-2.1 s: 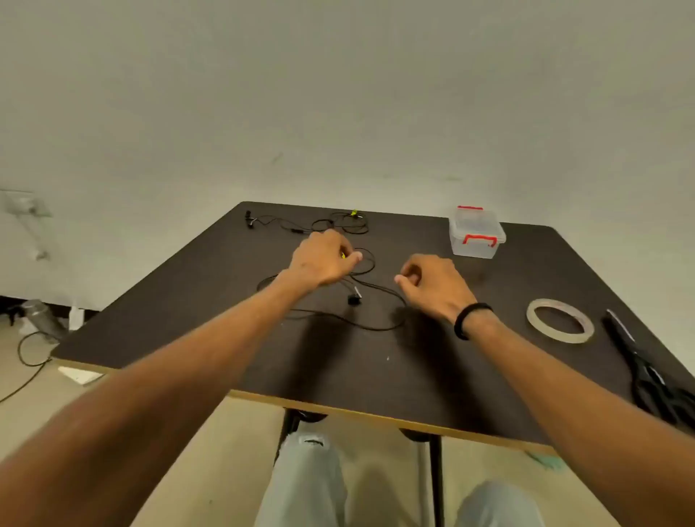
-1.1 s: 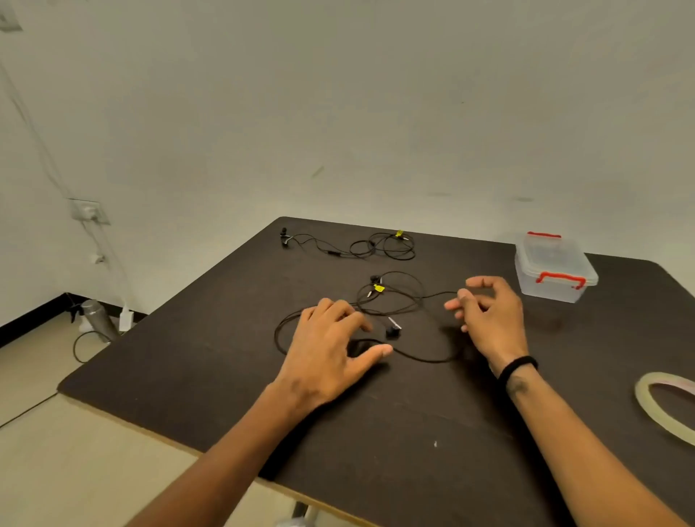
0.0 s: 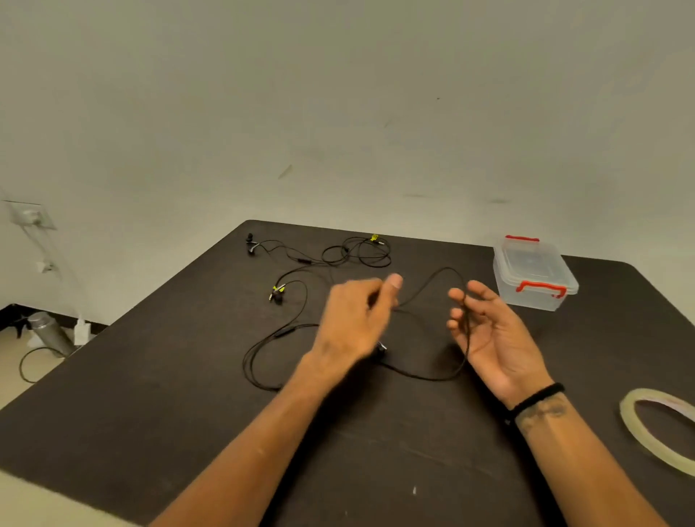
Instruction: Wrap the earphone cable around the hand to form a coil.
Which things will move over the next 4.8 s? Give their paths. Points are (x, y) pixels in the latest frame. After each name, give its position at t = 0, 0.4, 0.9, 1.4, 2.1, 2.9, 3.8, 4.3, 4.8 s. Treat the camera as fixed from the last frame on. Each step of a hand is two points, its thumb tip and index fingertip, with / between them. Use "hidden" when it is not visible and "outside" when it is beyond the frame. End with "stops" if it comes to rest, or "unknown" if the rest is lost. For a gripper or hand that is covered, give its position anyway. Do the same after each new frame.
black wired earphones with yellow tag: (315, 328) (284, 332) (346, 373) (325, 328) (278, 337) (286, 336) stops
left hand: (395, 272)/(387, 308) (369, 268)/(389, 282) (415, 355)/(411, 376) (272, 230)/(267, 249) (361, 251)/(347, 287) (398, 271)/(378, 303) (416, 287)/(387, 314) (401, 279)/(378, 309) (372, 265)/(353, 301)
right hand: (464, 302)/(469, 286) (388, 375)/(379, 372) (443, 306)/(431, 289) (420, 311)/(422, 316) (420, 298)/(411, 329) (401, 318)/(402, 286) (417, 311)/(416, 314) (409, 314)/(425, 277) (452, 307)/(444, 310)

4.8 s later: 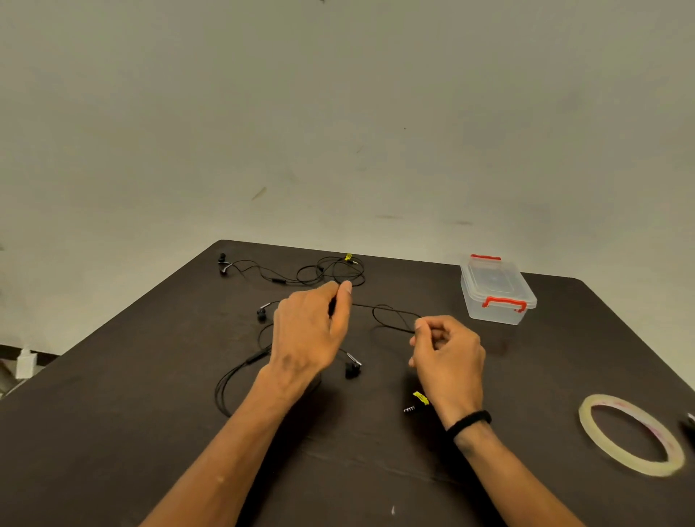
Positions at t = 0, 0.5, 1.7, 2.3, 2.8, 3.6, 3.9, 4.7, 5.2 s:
black wired earphones with yellow tag: (261, 354) (260, 355) (280, 358) (275, 418) (310, 369) (326, 375) (326, 374) (321, 352) (300, 331)
left hand: (347, 283)/(328, 319) (377, 300)/(355, 330) (254, 312)/(219, 360) (257, 271)/(240, 306) (218, 283)/(211, 324) (138, 285)/(132, 339) (162, 335)/(152, 363) (228, 360)/(212, 328) (375, 336)/(394, 310)
right hand: (423, 323)/(416, 326) (382, 333)/(378, 330) (313, 333)/(316, 330) (233, 306)/(251, 325) (356, 280)/(360, 289) (362, 263)/(357, 278) (352, 290)/(346, 302) (437, 383)/(458, 383) (426, 352)/(433, 370)

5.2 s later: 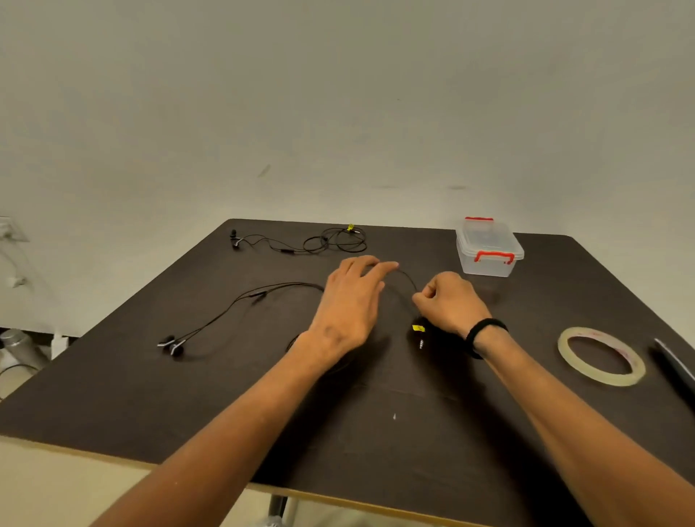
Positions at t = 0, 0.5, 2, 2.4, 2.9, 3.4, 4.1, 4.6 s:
black wired earphones with yellow tag: (309, 286) (328, 290) (328, 287) (328, 284) (327, 285) (326, 281) (314, 275) (323, 278)
left hand: (376, 286)/(392, 263) (410, 264)/(411, 266) (446, 295)/(434, 310) (454, 306)/(434, 320) (443, 296)/(426, 311) (420, 259)/(399, 288) (400, 243)/(372, 278) (396, 264)/(398, 287)
right hand: (422, 300)/(429, 315) (427, 280)/(415, 269) (503, 233)/(476, 227) (472, 241)/(446, 245) (464, 256)/(452, 247) (426, 262)/(412, 287) (397, 265)/(402, 300) (418, 243)/(395, 257)

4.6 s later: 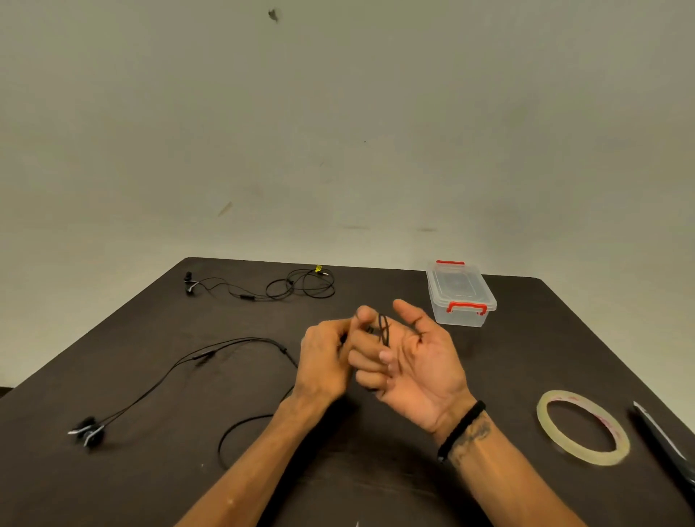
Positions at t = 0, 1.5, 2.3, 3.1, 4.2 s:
black wired earphones with yellow tag: (277, 346) (242, 342) (269, 342) (256, 342) (251, 357)
left hand: (362, 322)/(364, 351) (344, 286)/(321, 334) (373, 346)/(383, 366) (389, 325)/(361, 360) (376, 319)/(364, 361)
right hand: (385, 305)/(358, 325) (369, 312)/(342, 383) (473, 278)/(392, 298) (453, 278)/(395, 304) (426, 277)/(381, 341)

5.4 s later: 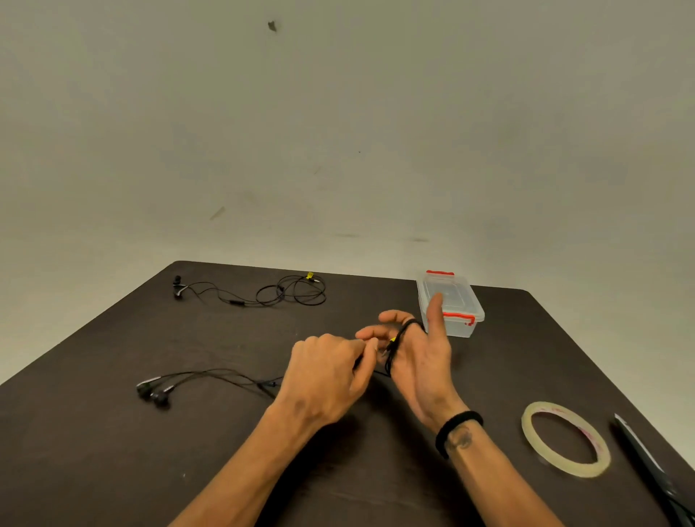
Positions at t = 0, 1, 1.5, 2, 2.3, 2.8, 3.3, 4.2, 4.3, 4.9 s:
black wired earphones with yellow tag: (261, 384) (338, 390) (387, 339) (405, 333) (415, 329) (392, 344) (346, 389) (370, 370) stops
left hand: (377, 340)/(353, 364) (335, 298)/(319, 348) (357, 360)/(359, 379) (385, 352)/(363, 389) (380, 343)/(350, 382) (376, 330)/(359, 368) (352, 310)/(329, 344) (377, 342)/(384, 346) (376, 350)/(385, 351) (373, 352)/(378, 362)
right hand: (433, 293)/(378, 316) (354, 319)/(335, 415) (445, 293)/(379, 339) (487, 299)/(403, 303) (491, 296)/(408, 296) (440, 294)/(371, 317) (364, 318)/(312, 398) (407, 293)/(408, 366) (410, 295)/(413, 366) (382, 320)/(398, 366)

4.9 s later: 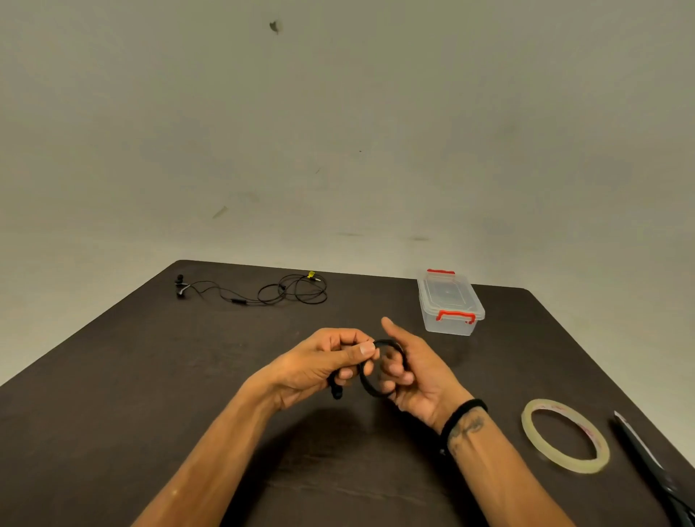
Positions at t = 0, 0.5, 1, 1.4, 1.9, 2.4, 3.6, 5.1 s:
black wired earphones with yellow tag: (377, 367) (361, 350) (357, 350) (349, 373) (354, 351) (357, 353) (357, 323) (359, 341)
left hand: (374, 349)/(379, 359) (351, 332)/(356, 339) (345, 330)/(351, 339) (333, 309)/(325, 335) (349, 329)/(355, 342) (337, 323)/(346, 316) (352, 330)/(345, 320) (323, 297)/(328, 324)
right hand: (383, 317)/(399, 362) (375, 313)/(357, 332) (372, 340)/(366, 336) (361, 358)/(356, 355) (375, 336)/(363, 330) (378, 335)/(371, 329) (378, 320)/(375, 311) (379, 332)/(372, 327)

